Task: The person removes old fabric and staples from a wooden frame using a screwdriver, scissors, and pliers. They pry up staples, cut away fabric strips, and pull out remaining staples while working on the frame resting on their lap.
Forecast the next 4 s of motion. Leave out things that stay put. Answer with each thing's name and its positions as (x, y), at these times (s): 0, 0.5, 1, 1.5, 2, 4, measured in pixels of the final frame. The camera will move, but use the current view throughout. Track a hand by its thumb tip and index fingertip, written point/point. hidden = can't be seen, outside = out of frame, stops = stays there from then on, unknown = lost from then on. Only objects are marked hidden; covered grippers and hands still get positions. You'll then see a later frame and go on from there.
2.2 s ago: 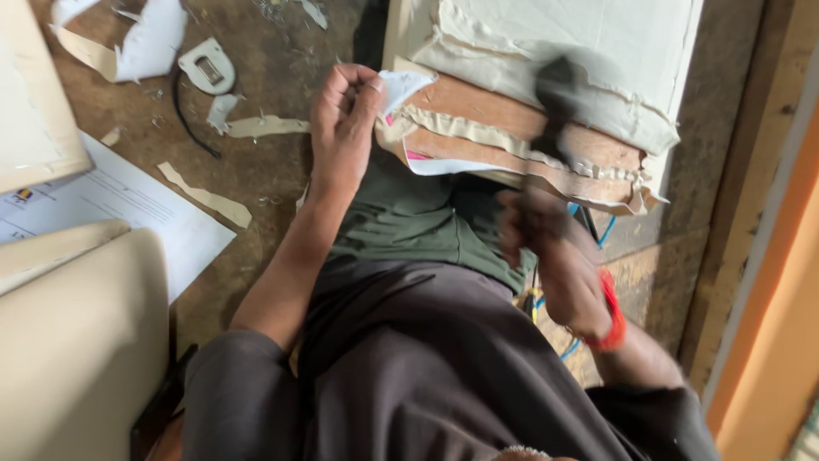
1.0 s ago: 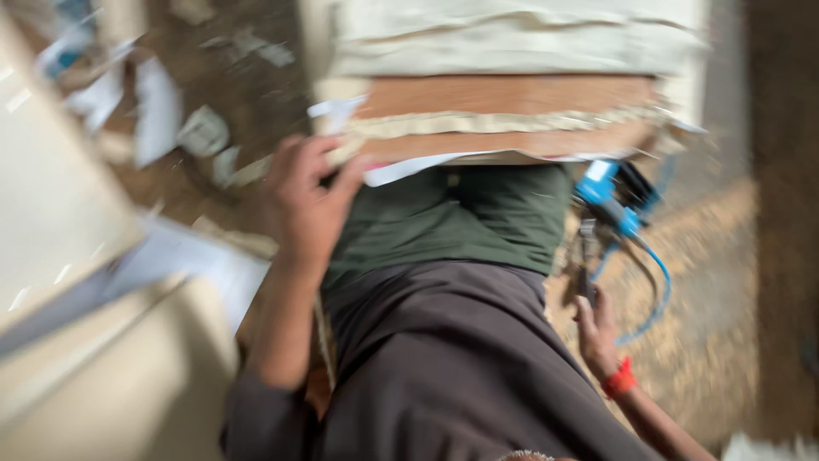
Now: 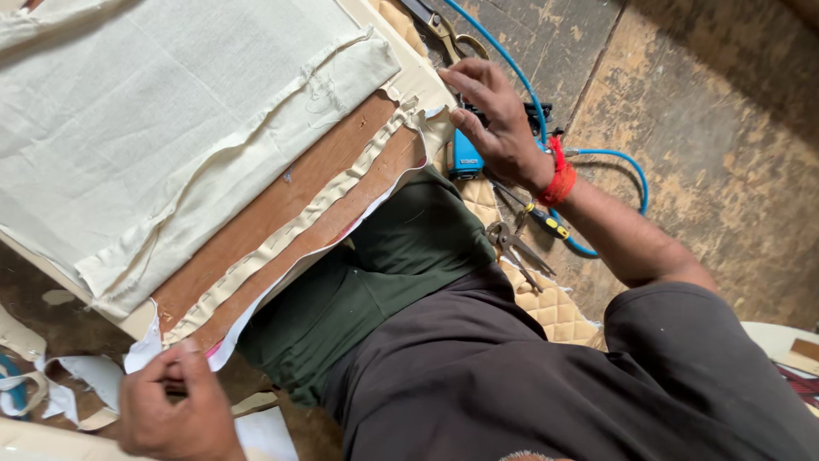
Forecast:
fabric-covered wooden frame: (218, 147) (241, 163) (256, 164) (300, 136) (293, 132) (298, 212)
large brass-handled scissors: (442, 31) (442, 31) (442, 31) (442, 31) (442, 31) (468, 87)
left hand: (195, 343)/(188, 356) (437, 217)/(417, 181) (436, 216)/(439, 206) (438, 224)/(443, 209) (469, 207)/(448, 173) (411, 257)/(418, 253)
right hand: (454, 120)/(446, 79) (467, 150)/(465, 144) (503, 130)/(492, 125) (499, 138)/(491, 113) (480, 161)/(487, 134) (475, 70)/(473, 78)

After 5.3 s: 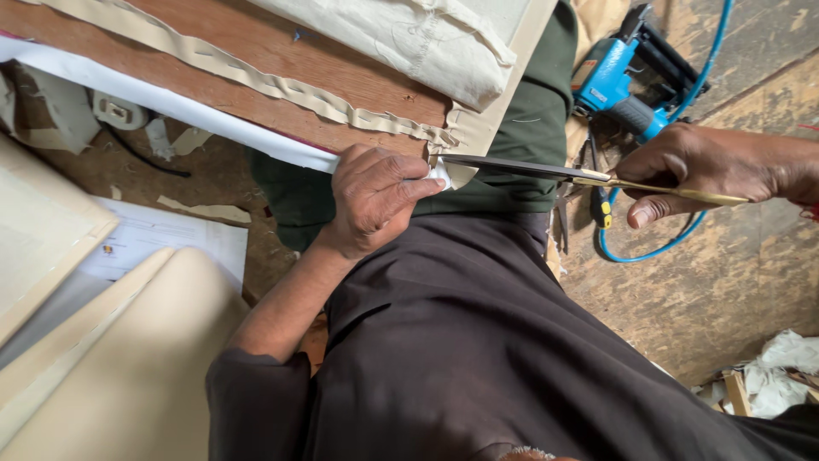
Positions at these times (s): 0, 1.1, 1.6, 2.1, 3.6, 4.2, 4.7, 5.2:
fabric-covered wooden frame: (314, 51) (323, 50) (331, 48) (323, 36) (337, 15) (317, 27) stops
large brass-handled scissors: (591, 177) (600, 209) (567, 198) (615, 160) (565, 228) (565, 228) hidden hidden
yellow and black screwdriver: (600, 195) (600, 195) (600, 195) hidden (603, 150) (629, 232) (603, 217) (605, 224)
left hand: (427, 181)/(439, 184) (425, 191)/(438, 192) (429, 200)/(447, 203) (446, 217)/(452, 169) (428, 254)/(443, 241) (445, 162)/(434, 123) (443, 152)/(433, 121) (279, 60)/(257, 27)
right hand: (637, 223)/(666, 198) (661, 243)/(671, 249) (609, 252)/(603, 247) (600, 219)/(597, 223) (596, 172)/(598, 167) (616, 245)/(623, 218) (624, 246)/(619, 204) (635, 267)/(622, 202)

